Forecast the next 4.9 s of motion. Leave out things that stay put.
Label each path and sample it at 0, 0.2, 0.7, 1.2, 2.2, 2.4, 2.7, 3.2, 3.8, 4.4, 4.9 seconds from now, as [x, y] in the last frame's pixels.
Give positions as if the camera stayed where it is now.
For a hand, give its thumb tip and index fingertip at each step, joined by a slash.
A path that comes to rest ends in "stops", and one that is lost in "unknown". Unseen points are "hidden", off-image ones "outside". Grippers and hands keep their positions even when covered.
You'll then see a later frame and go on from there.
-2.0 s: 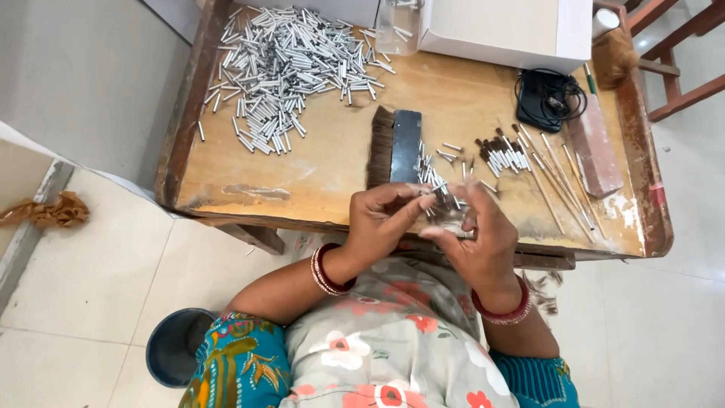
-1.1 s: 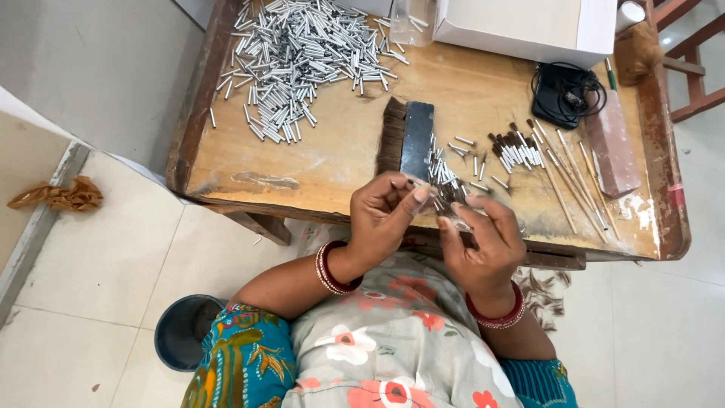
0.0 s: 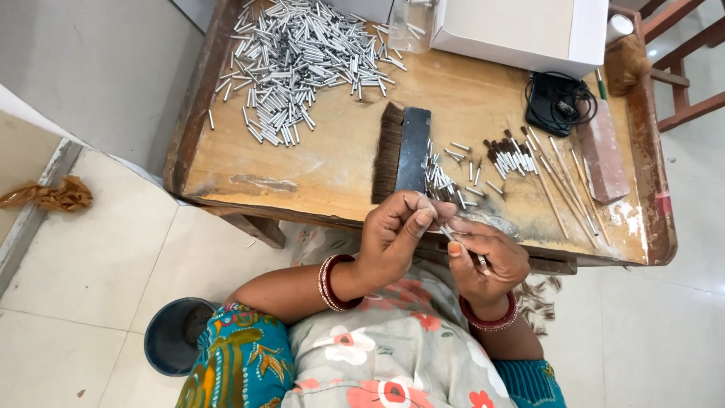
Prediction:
small silver ferrule with bristles: [454, 155] [454, 155] [454, 155] [460, 145] [438, 199] [437, 199] [422, 185] [447, 228] hidden hidden hidden
small silver ferrule with bristles: hidden hidden hidden hidden [455, 163] [455, 163] [455, 163] [455, 163] [455, 163] [463, 178] [440, 206]
left hand: [425, 216]/[433, 217] [434, 225]/[441, 217] [421, 179]/[416, 158] [399, 158]/[397, 147] [422, 192]/[425, 190] [427, 196]/[427, 198] [425, 201]/[426, 199] [429, 219]/[435, 218] [431, 202]/[431, 184] [423, 183]/[424, 176] [411, 184]/[416, 180]
right hand: [453, 241]/[460, 235] [451, 239]/[459, 232] [498, 180]/[502, 176] [459, 156]/[466, 152] [452, 211]/[461, 214] [450, 211]/[457, 217] [449, 219]/[462, 211] [455, 239]/[463, 234] [478, 203]/[482, 198] [456, 180]/[468, 167] [446, 212]/[453, 203]

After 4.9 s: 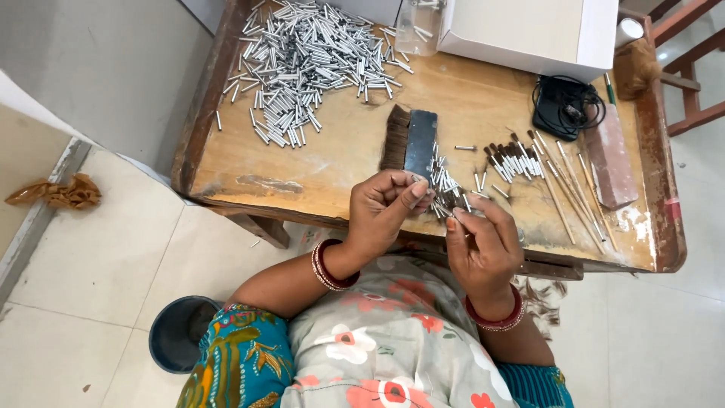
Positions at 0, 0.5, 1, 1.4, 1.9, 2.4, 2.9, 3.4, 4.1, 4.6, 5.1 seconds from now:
small silver ferrule with bristles: [445, 211] [441, 203] [438, 203] [437, 202] [444, 221] [446, 234] [449, 233] [447, 237] hidden hidden hidden
left hand: [417, 187]/[422, 184] [426, 195]/[428, 195] [424, 191]/[420, 198] [425, 193]/[417, 201] [440, 228]/[440, 220] [428, 218]/[434, 220] [433, 221]/[439, 221] [430, 216]/[437, 220] [442, 212]/[443, 189] [391, 167]/[388, 152] [389, 163]/[388, 150]
right hand: [452, 217]/[459, 207] [450, 213]/[458, 212] [445, 214]/[451, 214] [442, 211]/[449, 211] [450, 235]/[456, 227] [452, 244]/[459, 237] [451, 244]/[460, 236] [450, 245]/[459, 241] [476, 213]/[482, 207] [481, 260]/[482, 255] [401, 252]/[404, 234]

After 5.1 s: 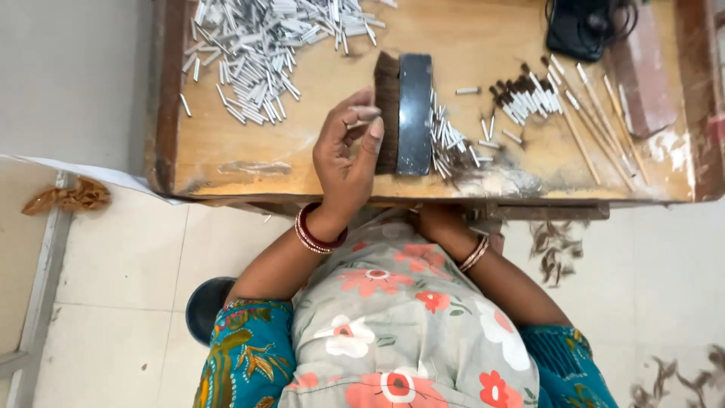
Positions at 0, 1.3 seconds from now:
left hand: [375, 126]/[372, 111] [391, 128]/[396, 126]
right hand: [408, 213]/[410, 194] [469, 178]/[471, 164]

